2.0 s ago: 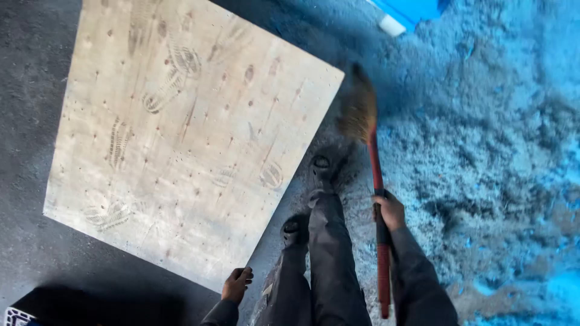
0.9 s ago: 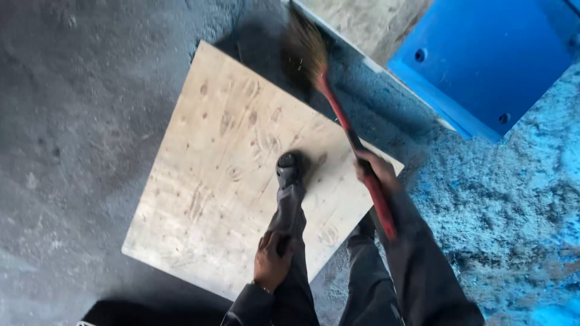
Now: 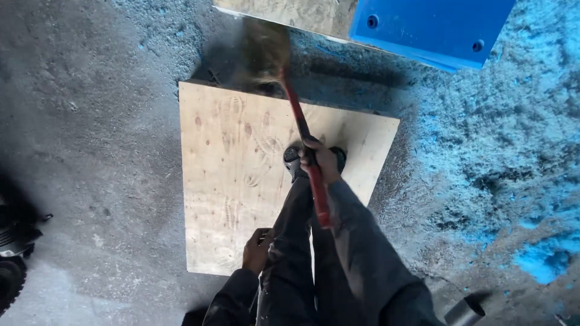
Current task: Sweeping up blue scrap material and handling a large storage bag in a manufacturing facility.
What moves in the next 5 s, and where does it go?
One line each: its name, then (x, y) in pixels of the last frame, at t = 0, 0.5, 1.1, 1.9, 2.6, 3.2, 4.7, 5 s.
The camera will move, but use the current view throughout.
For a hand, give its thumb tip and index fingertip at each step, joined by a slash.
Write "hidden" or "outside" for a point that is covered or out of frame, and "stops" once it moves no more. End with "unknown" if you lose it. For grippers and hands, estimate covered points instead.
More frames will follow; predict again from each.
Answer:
red-handled grass broom: (297, 113) (348, 125) (416, 157) (300, 127) (389, 133) outside outside outside
left hand: (271, 232)/(271, 231) (266, 237)/(266, 237) (281, 230)/(281, 230) (253, 235)/(255, 234) (147, 201)/(155, 202) (52, 124)/(67, 132) outside outside
right hand: (308, 141)/(306, 148) (346, 159)/(338, 156) (404, 176)/(401, 176) (326, 175)/(326, 154) (391, 163)/(399, 170) outside outside outside

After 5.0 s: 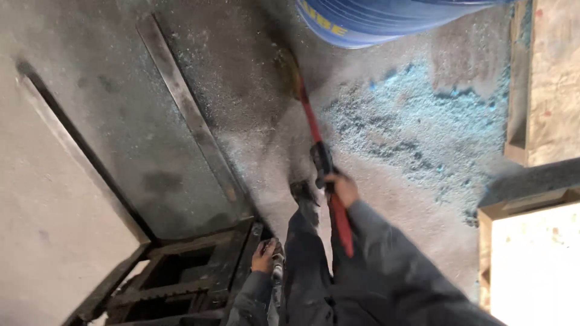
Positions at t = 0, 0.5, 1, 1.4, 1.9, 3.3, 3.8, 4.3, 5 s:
red-handled grass broom: (316, 138) (397, 184) (450, 179) (473, 172) (436, 228) (502, 272) outside outside (545, 250)
left hand: (276, 248)/(273, 238) (243, 233)/(241, 222) (236, 221)/(224, 218) (257, 221)/(244, 219) (303, 249)/(293, 246) (358, 253)/(340, 242) (369, 240)/(347, 227) (427, 215)/(408, 201) (495, 169)/(480, 167)
right hand: (331, 176)/(324, 177) (384, 209)/(382, 205) (434, 197)/(428, 199) (457, 197)/(452, 194) (421, 279)/(415, 270) (501, 300)/(500, 289) (574, 309)/outside outside (533, 258)/(535, 255)

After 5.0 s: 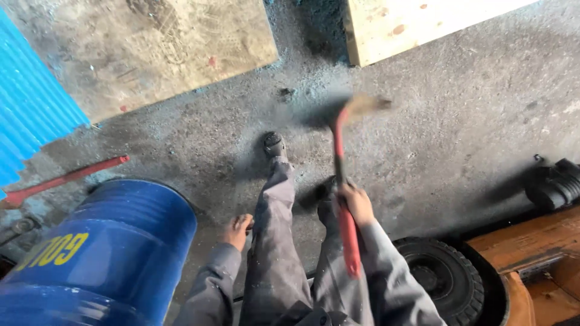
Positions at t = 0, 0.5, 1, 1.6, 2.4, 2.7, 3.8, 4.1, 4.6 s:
red-handled grass broom: (340, 163) (303, 62) (293, 140) (318, 178) (328, 139) (378, 95) outside outside outside
left hand: (248, 217)/(249, 221) (236, 211)/(239, 214) (235, 209)/(240, 212) (245, 207)/(247, 211) (293, 212)/(288, 212) (301, 197)/(305, 197) (294, 187)/(297, 188) (289, 178)/(290, 179) (276, 137)/(282, 144)
right hand: (339, 196)/(337, 192) (310, 115)/(308, 105) (300, 164)/(298, 172) (367, 256)/(361, 230) (383, 178)/(376, 157) (426, 131)/(417, 103) (502, 31)/outside outside outside

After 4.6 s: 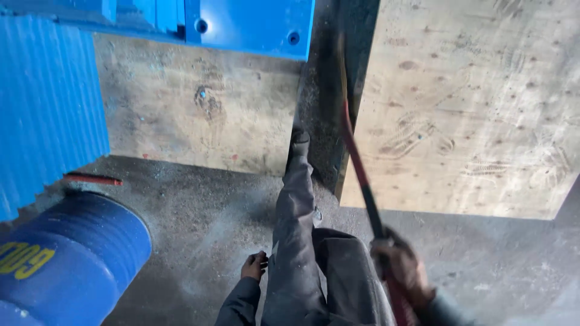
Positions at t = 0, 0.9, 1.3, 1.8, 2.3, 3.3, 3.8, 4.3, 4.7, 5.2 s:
red-handled grass broom: (361, 177) (354, 79) outside outside outside outside outside outside outside outside
left hand: (261, 251)/(264, 254) (265, 193)/(256, 194) (264, 179)/(265, 184) (284, 138)/(287, 147) (321, 81)/(320, 93) outside outside outside outside outside
right hand: (380, 244)/(375, 233) (344, 143)/(341, 140) (380, 55)/(372, 55) outside outside outside outside outside outside outside

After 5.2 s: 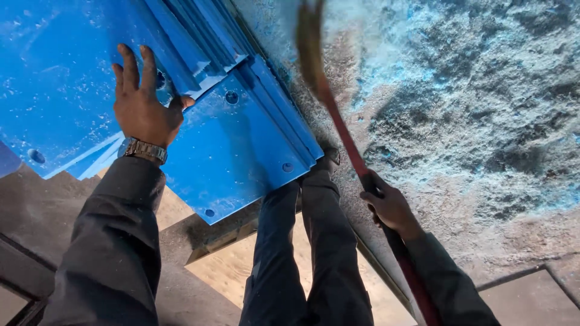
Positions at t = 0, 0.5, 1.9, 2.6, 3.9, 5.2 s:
red-handled grass broom: (359, 168) (343, 146) (491, 152) (434, 163) (304, 26) outside
left hand: (197, 104)/(146, 49) (197, 105)/(147, 50) (194, 107)/(145, 48) (193, 103)/(143, 45) (158, 70)/(117, 19) (183, 83)/(135, 27)
right hand: (361, 196)/(367, 170) (349, 179)/(354, 152) (474, 182)/(481, 168) (421, 207)/(428, 191) (303, 43)/(303, 35) outside

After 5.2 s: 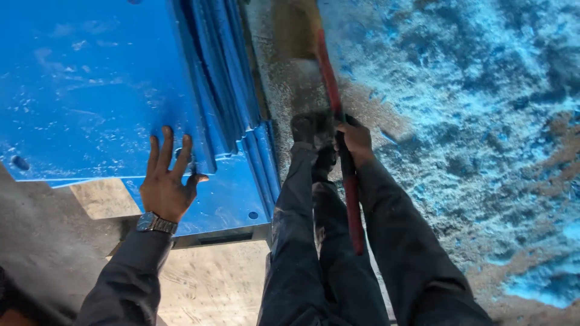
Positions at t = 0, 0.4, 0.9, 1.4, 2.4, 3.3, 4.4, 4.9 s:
red-handled grass broom: (337, 110) (399, 178) (370, 158) (265, 31) (382, 39) (441, 21) outside outside
left hand: (208, 179)/(191, 138) (208, 178)/(190, 138) (196, 168)/(180, 128) (191, 154)/(172, 116) outside outside outside outside
right hand: (340, 125)/(337, 129) (388, 206)/(385, 201) (361, 187)/(358, 186) (264, 63)/(269, 54) (375, 48)/(371, 59) (441, 27)/(435, 33) outside outside

